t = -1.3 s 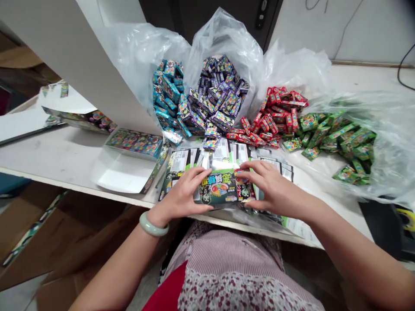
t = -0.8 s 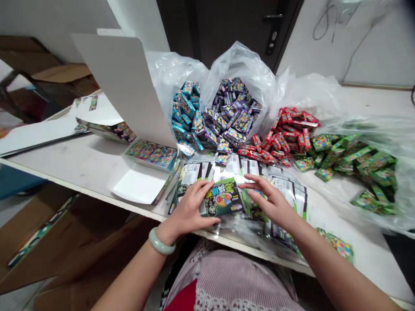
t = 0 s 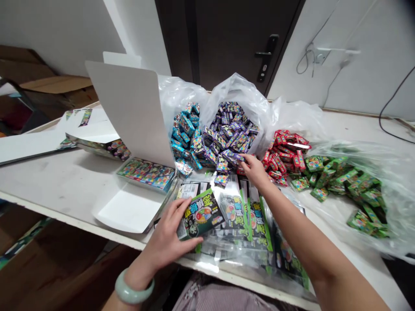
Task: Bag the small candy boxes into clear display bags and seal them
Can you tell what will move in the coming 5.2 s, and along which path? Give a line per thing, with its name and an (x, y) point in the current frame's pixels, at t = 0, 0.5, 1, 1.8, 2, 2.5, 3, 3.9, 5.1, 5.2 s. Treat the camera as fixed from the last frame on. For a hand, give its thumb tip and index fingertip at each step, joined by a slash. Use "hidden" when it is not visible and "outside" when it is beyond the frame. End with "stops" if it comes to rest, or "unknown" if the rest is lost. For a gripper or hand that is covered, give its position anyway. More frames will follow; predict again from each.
black and green printed display bag: (202, 213) (213, 221) (226, 226) (196, 220) (185, 224) (188, 219) (212, 225) (224, 236) (246, 285) (245, 286)
purple candy box: (233, 159) (258, 196) (246, 217) hidden hidden hidden hidden hidden hidden hidden
blue candy box: hidden hidden hidden (194, 164) (188, 160) (238, 190) (250, 205) (250, 232) hidden hidden
left hand: (196, 233)/(192, 199) (208, 240)/(206, 204) (218, 248)/(215, 209) (193, 249)/(181, 207) (187, 248)/(173, 209) (186, 239)/(177, 205) (206, 246)/(206, 208) (215, 260)/(217, 215) (236, 260)/(227, 226) (236, 261)/(228, 228)
right hand: (239, 162)/(236, 159) (260, 198)/(262, 179) (251, 221)/(243, 201) (198, 174)/(197, 167) (191, 166)/(192, 160) (243, 192)/(238, 188) (249, 217)/(249, 192) (258, 243)/(239, 218) (260, 247)/(257, 232) (261, 246)/(262, 226)

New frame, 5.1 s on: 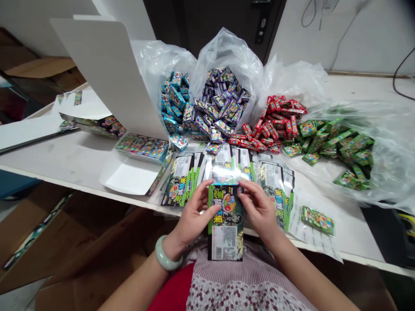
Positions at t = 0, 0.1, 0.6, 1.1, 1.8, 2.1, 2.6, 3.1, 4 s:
black and green printed display bag: (226, 222) (225, 222) (223, 223) (222, 225) (220, 223) (219, 222) (224, 223) (246, 219) (238, 225)
left hand: (219, 206)/(213, 182) (219, 207)/(213, 184) (217, 207)/(212, 186) (210, 188)/(213, 190) (219, 186)/(216, 190) (217, 190)/(216, 197) (219, 199)/(221, 197) (223, 190)/(224, 188) (232, 193)/(233, 192)
right hand: (241, 196)/(239, 185) (242, 195)/(243, 180) (243, 199)/(242, 183) (240, 186)/(239, 185) (231, 188)/(236, 191) (234, 192)/(238, 198) (241, 198)/(238, 195) (311, 183)/(305, 180) (242, 187)/(246, 192)

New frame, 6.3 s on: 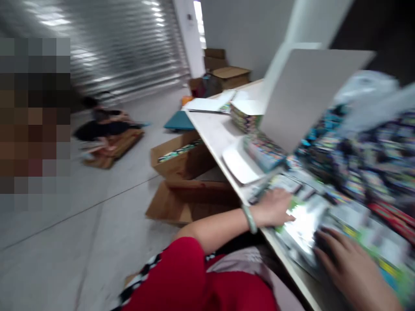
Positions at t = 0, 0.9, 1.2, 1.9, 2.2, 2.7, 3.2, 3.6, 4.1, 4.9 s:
left hand: (298, 224)/(295, 205) (297, 195)/(293, 182) unknown
right hand: (313, 239)/(312, 235) outside unknown

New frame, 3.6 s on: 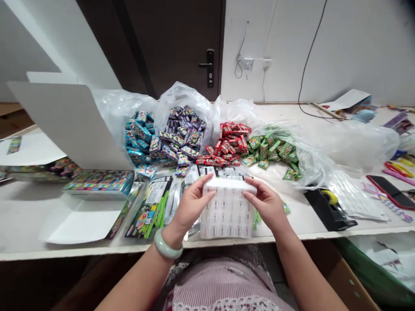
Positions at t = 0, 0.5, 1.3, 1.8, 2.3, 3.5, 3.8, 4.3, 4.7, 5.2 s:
white sheet of oval stickers: (227, 209) (218, 223) (210, 221) (213, 221) (215, 223) (217, 230) (217, 226) (217, 231) (214, 230) (211, 231)
left hand: (216, 192)/(214, 177) (204, 204)/(202, 199) (200, 207)/(200, 202) (202, 206)/(201, 206) (206, 207)/(206, 207) (210, 211)/(207, 210) (214, 215)/(212, 212) (212, 213)/(210, 211) (212, 211)/(211, 214) (207, 208)/(203, 214)
right hand: (244, 192)/(244, 181) (232, 198)/(232, 200) (226, 203)/(228, 204) (226, 206)/(230, 208) (227, 208)/(228, 204) (225, 213)/(230, 219) (222, 215)/(226, 216) (220, 214)/(223, 216) (221, 210)/(222, 212) (216, 212)/(215, 201)

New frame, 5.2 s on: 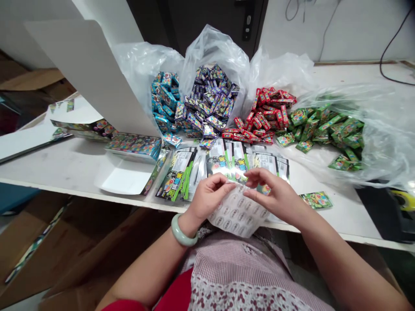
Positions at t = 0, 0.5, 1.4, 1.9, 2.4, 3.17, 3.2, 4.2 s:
white sheet of oval stickers: (239, 211) (243, 212) (291, 185) (313, 193) stops
green candy box: (316, 200) (316, 200) (330, 195) (343, 198) (321, 199) hidden hidden hidden
black and green printed display bag: hidden hidden hidden hidden hidden (221, 185) (221, 185) (223, 176)
left hand: (235, 186)/(230, 191) (230, 182)/(226, 188) (277, 167)/(270, 166) (297, 174)/(293, 174) (268, 154)/(267, 146) (211, 206)/(217, 186) (211, 207)/(218, 187) (210, 169)/(218, 165)
right hand: (244, 191)/(244, 180) (258, 194)/(254, 178) (324, 201)/(317, 184) (343, 210)/(340, 198) (324, 209)/(318, 197) (216, 165)/(216, 146) (217, 164)/(217, 147) (234, 172)/(243, 177)

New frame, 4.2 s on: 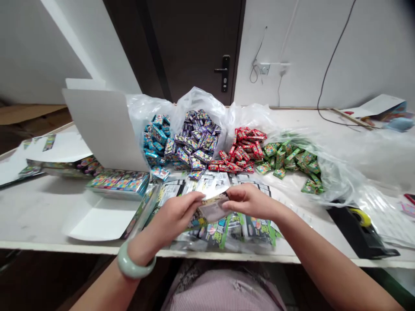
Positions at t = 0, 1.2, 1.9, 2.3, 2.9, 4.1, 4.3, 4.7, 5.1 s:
black and green printed display bag: (212, 209) (218, 208) (221, 228) (224, 244) (228, 253) (224, 258) (229, 256) (228, 250) (230, 244)
left hand: (200, 204)/(207, 199) (209, 210)/(209, 205) (212, 234)/(212, 220) (212, 224)/(206, 201) (213, 214)/(212, 209) (215, 228)/(220, 225) (217, 225)/(222, 223) (215, 215)/(214, 213) (218, 212)/(219, 210)
right hand: (221, 204)/(229, 209) (223, 205)/(226, 202) (228, 233)/(226, 225) (238, 235)/(239, 210) (240, 218)/(241, 215) (238, 226)/(235, 225) (238, 225)/(236, 225) (304, 210)/(299, 206) (316, 215)/(312, 212)

